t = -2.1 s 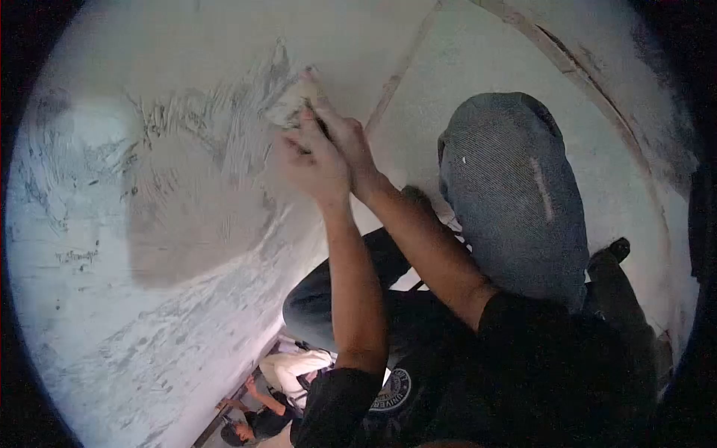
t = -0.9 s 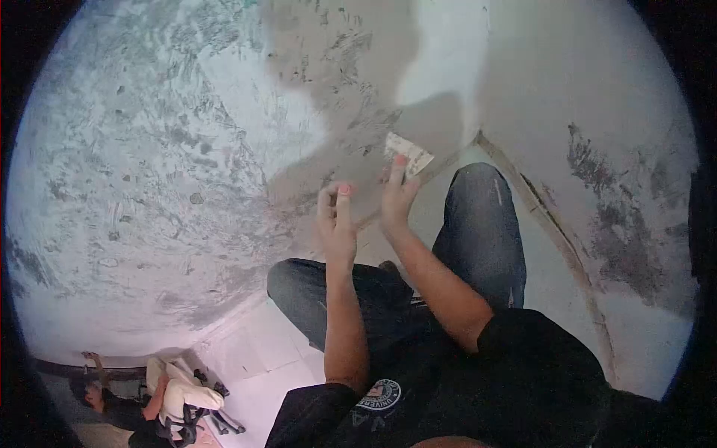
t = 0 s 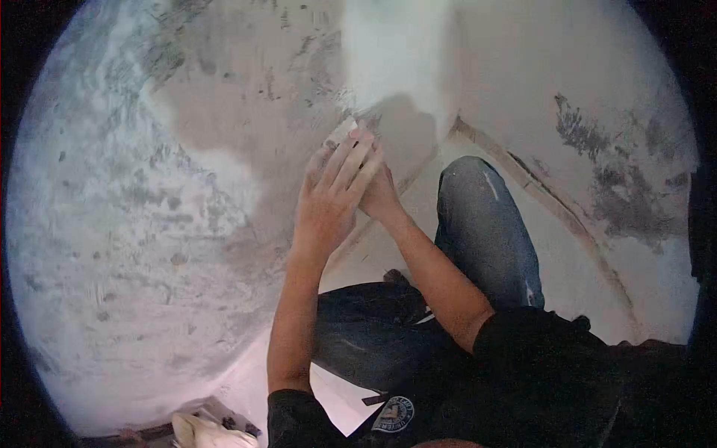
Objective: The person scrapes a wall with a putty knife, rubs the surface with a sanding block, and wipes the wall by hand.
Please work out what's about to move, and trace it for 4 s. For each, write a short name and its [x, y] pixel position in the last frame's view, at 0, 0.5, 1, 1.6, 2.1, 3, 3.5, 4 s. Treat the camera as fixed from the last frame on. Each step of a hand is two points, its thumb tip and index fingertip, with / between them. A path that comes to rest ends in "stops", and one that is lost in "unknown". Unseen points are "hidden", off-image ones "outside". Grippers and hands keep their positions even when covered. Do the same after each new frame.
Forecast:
metal putty knife: [345, 138] [338, 124] [341, 132] [343, 131] [346, 126] [338, 219] [343, 221] [366, 174]
left hand: [348, 188]/[375, 153] [358, 157]/[377, 136] [361, 160]/[375, 142] [368, 152]/[381, 136] [367, 158]/[381, 137] [309, 211]/[323, 199] [300, 223]/[297, 220] [253, 258]/[258, 249]
right hand: [348, 163]/[352, 138] [338, 150]/[355, 118] [336, 156]/[353, 119] [342, 147]/[353, 118] [347, 151]/[352, 126] [337, 241]/[342, 202] [336, 231]/[344, 205] [383, 167]/[361, 174]

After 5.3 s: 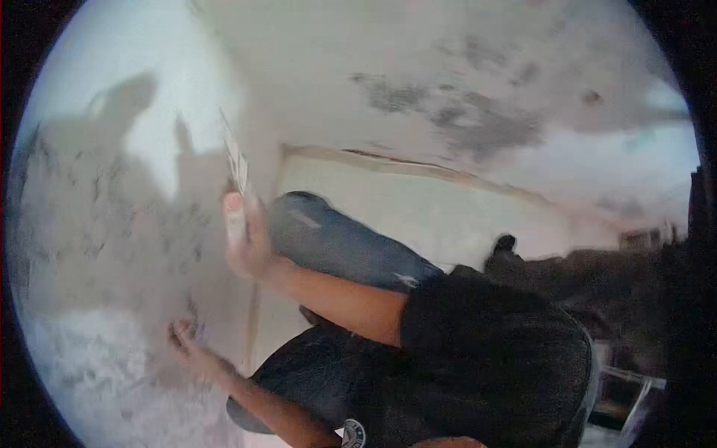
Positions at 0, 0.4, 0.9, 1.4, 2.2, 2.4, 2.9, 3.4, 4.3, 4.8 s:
metal putty knife: [237, 168] [517, 95] [498, 116] [326, 132] [152, 214] [156, 214] [162, 216] [163, 206] [161, 200] [162, 191]
left hand: [177, 326]/[174, 319] [170, 345]/[167, 335] [167, 332]/[161, 327] [173, 319]/[167, 307] [177, 245]/[177, 215] [183, 239]/[185, 216] [188, 235]/[188, 219] [188, 219]/[187, 207] [184, 211]/[184, 197] [192, 205]/[186, 181]
right hand: [224, 195]/[221, 187] [490, 85]/[461, 84] [486, 114]/[471, 118] [329, 157]/[326, 123] [176, 252]/[173, 221] [177, 249]/[177, 231] [179, 248]/[177, 236] [179, 235]/[180, 226] [173, 234]/[174, 223] [179, 217]/[177, 206]

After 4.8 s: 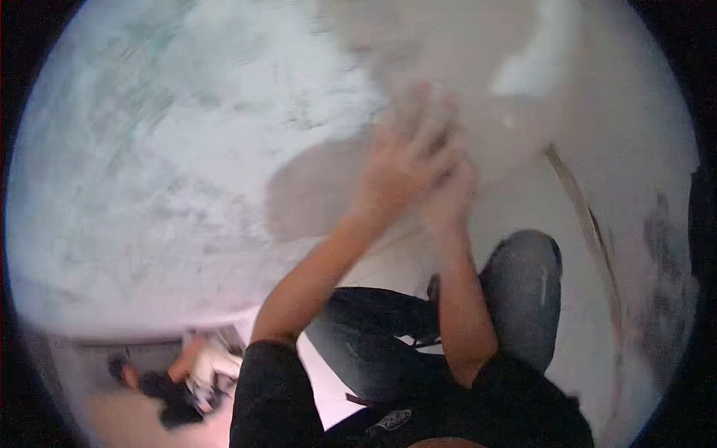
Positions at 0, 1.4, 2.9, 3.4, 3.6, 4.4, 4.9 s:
metal putty knife: [420, 118] [410, 258] [447, 185] [455, 191] [447, 192] [421, 197] [409, 200]
left hand: [443, 167]/[458, 139] [321, 199]/[325, 188] [358, 201]/[378, 199] [438, 267]/[440, 238] [429, 238]/[444, 212] [370, 223]/[394, 179] [388, 220]/[413, 178]
right hand: [417, 160]/[423, 145] [380, 291]/[412, 242] [471, 213]/[451, 189] [462, 211]/[448, 176] [458, 194]/[457, 178] [386, 221]/[393, 199] [405, 199]/[405, 171]

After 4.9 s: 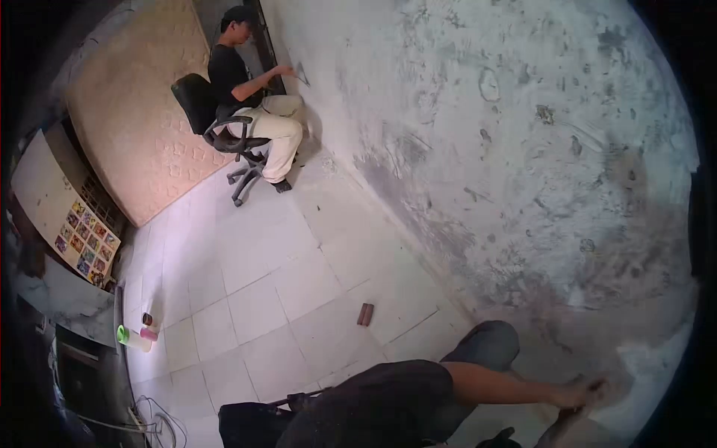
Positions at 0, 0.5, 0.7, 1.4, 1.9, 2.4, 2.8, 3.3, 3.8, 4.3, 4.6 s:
metal putty knife: [594, 390] [602, 387] [607, 394] [631, 393] [636, 387] [641, 382] [637, 384] [641, 379] [653, 379] hidden [633, 379]
left hand: [598, 390]/[608, 391] [621, 382]/[617, 388] [631, 381]/[624, 387] [606, 410]/[619, 421] [615, 405]/[623, 414] [621, 403]/[626, 412] [620, 403]/[624, 411] [625, 401]/[631, 405] [638, 397]/[644, 399] unknown
right hand: [591, 385]/[599, 376] [597, 398]/[607, 382] [609, 406]/[619, 384] [615, 398]/[620, 400] [623, 395]/[625, 396] [625, 390]/[631, 390] [628, 387]/[630, 389] [630, 384]/[633, 384] [641, 391]/[642, 385] [641, 387]/[643, 384] [618, 389]/[622, 385]

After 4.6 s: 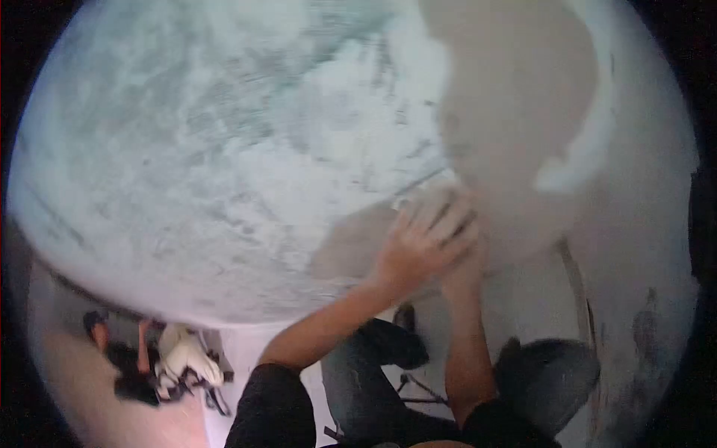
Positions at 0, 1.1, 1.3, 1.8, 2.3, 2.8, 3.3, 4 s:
metal putty knife: [435, 196] [424, 240] [414, 245] [419, 209] [424, 176] [445, 139] [444, 130] [446, 126]
left hand: [455, 245]/[470, 223] [433, 260]/[403, 211] [443, 249]/[415, 204] [476, 222]/[482, 193] [440, 222]/[477, 204] [474, 197]/[495, 179] [474, 183]/[491, 165] [471, 180]/[485, 159]
right hand: [430, 232]/[445, 211] [412, 260]/[429, 221] [360, 271]/[394, 224] [464, 239]/[484, 211] [442, 227]/[444, 203] [470, 194]/[467, 183] [466, 188]/[464, 182] [460, 185]/[455, 180]

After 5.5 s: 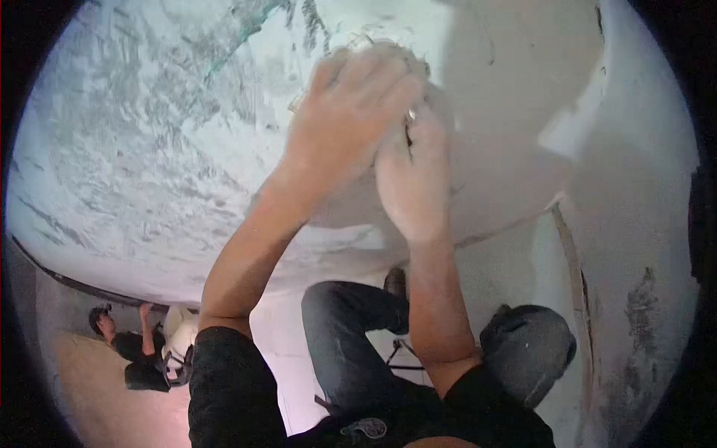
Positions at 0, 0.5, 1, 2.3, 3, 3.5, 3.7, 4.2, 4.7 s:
metal putty knife: [364, 62] [354, 62] [400, 134] [419, 192] [382, 89] [371, 59] [369, 60] [354, 41] [377, 33]
left hand: [393, 122]/[414, 89] [380, 109]/[395, 86] [391, 222]/[384, 191] [381, 314]/[397, 284] [424, 151]/[457, 125] [417, 118]/[437, 88] [405, 110]/[425, 80] [415, 93]/[432, 66] [412, 89]/[427, 66]
right hand: [386, 121]/[380, 119] [371, 112]/[368, 109] [412, 154]/[439, 133] [421, 214]/[434, 193] [414, 132]/[413, 130] [409, 120]/[406, 111] [402, 111]/[404, 101] [410, 90]/[404, 86] [416, 86]/[433, 81]

